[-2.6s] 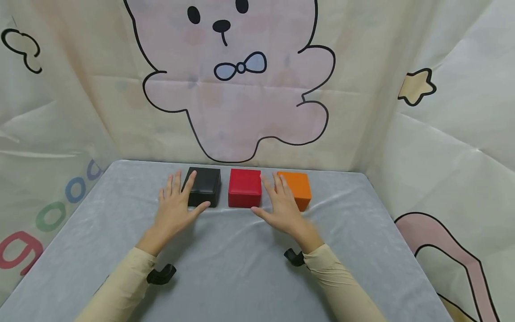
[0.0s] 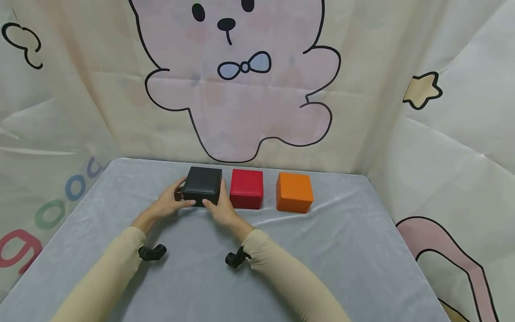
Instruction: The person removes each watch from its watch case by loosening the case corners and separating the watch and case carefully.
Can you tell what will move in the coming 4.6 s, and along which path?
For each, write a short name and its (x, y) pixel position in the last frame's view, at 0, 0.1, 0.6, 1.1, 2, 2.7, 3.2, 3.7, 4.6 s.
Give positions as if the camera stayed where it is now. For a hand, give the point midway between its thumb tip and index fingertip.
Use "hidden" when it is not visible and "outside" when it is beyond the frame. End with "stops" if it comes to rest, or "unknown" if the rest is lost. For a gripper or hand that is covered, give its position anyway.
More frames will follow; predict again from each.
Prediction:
left hand: (193, 188) (193, 188) (196, 177) (198, 181) (200, 177) (200, 175) (200, 172) (200, 170) (200, 161)
right hand: (214, 187) (214, 190) (219, 196) stops

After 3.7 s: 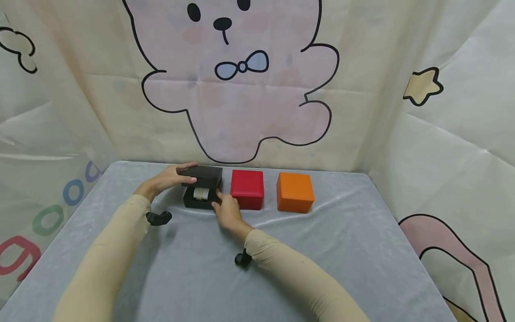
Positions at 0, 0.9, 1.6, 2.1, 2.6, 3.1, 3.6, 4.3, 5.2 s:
left hand: (199, 171) (199, 162) (191, 155) (189, 163) (186, 177) (197, 187) (202, 186) (204, 187) (203, 191)

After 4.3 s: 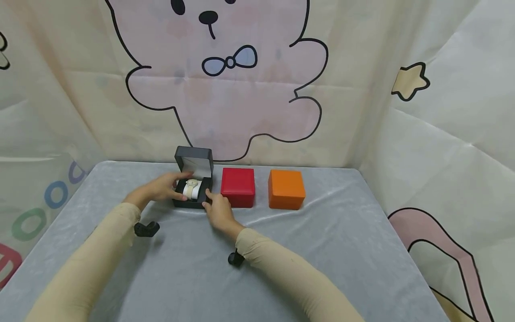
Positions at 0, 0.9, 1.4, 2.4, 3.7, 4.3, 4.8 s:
cream-strap wristwatch: (192, 187) (192, 186) (192, 186) (189, 183) (181, 187) (181, 191) (182, 194)
left hand: (194, 186) (193, 190) (193, 191) (192, 185) (184, 190) (183, 193) (184, 197)

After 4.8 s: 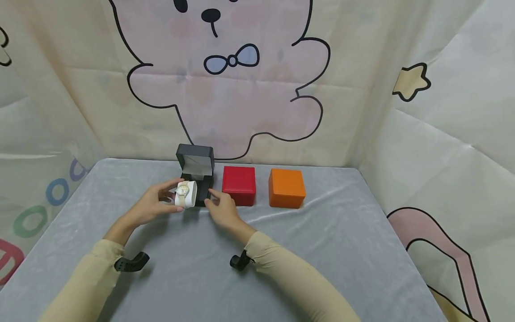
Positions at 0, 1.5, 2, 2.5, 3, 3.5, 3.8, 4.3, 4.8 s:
cream-strap wristwatch: (183, 192) (194, 206) (197, 209) (198, 210) (199, 212) (202, 216) stops
white watch cushion: (186, 194) (196, 209) (198, 212) (199, 213) (201, 214) (203, 218) stops
left hand: (185, 195) (196, 210) (198, 212) (198, 213) (200, 216) (201, 219) stops
right hand: (209, 194) (202, 207) (198, 212) (194, 213) (196, 215) (198, 220) stops

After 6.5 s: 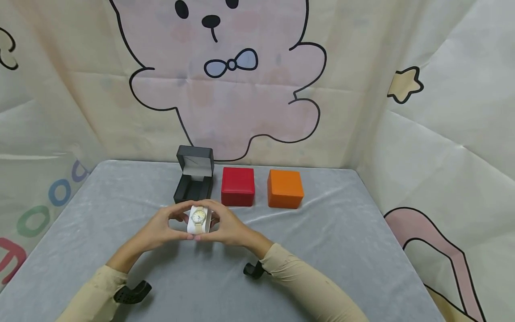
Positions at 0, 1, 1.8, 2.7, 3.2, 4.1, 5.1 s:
cream-strap wristwatch: (199, 218) (201, 217) (203, 218) (204, 221) (205, 218) (209, 216) (210, 216)
right hand: (195, 222) (198, 222) (198, 221) (202, 226) (201, 223) (204, 219) (208, 215)

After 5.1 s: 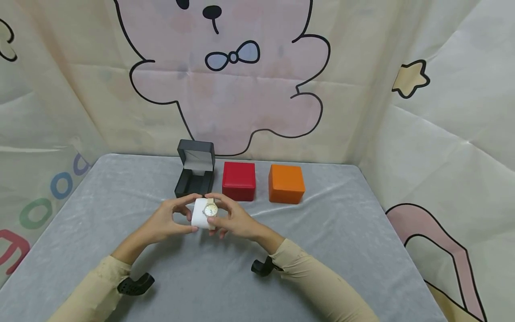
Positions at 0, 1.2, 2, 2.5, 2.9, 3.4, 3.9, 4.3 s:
cream-strap wristwatch: (211, 211) (212, 212) (223, 215) (227, 218) (228, 216) (230, 214) (236, 205) (232, 208)
white watch cushion: (202, 214) (204, 212) (197, 206) (191, 194) (190, 190) stops
left hand: (203, 214) (204, 213) (197, 207) (190, 195) (190, 190) stops
right hand: (208, 210) (214, 204) (222, 205) (227, 209) (231, 207) (234, 211) (241, 203) (234, 203)

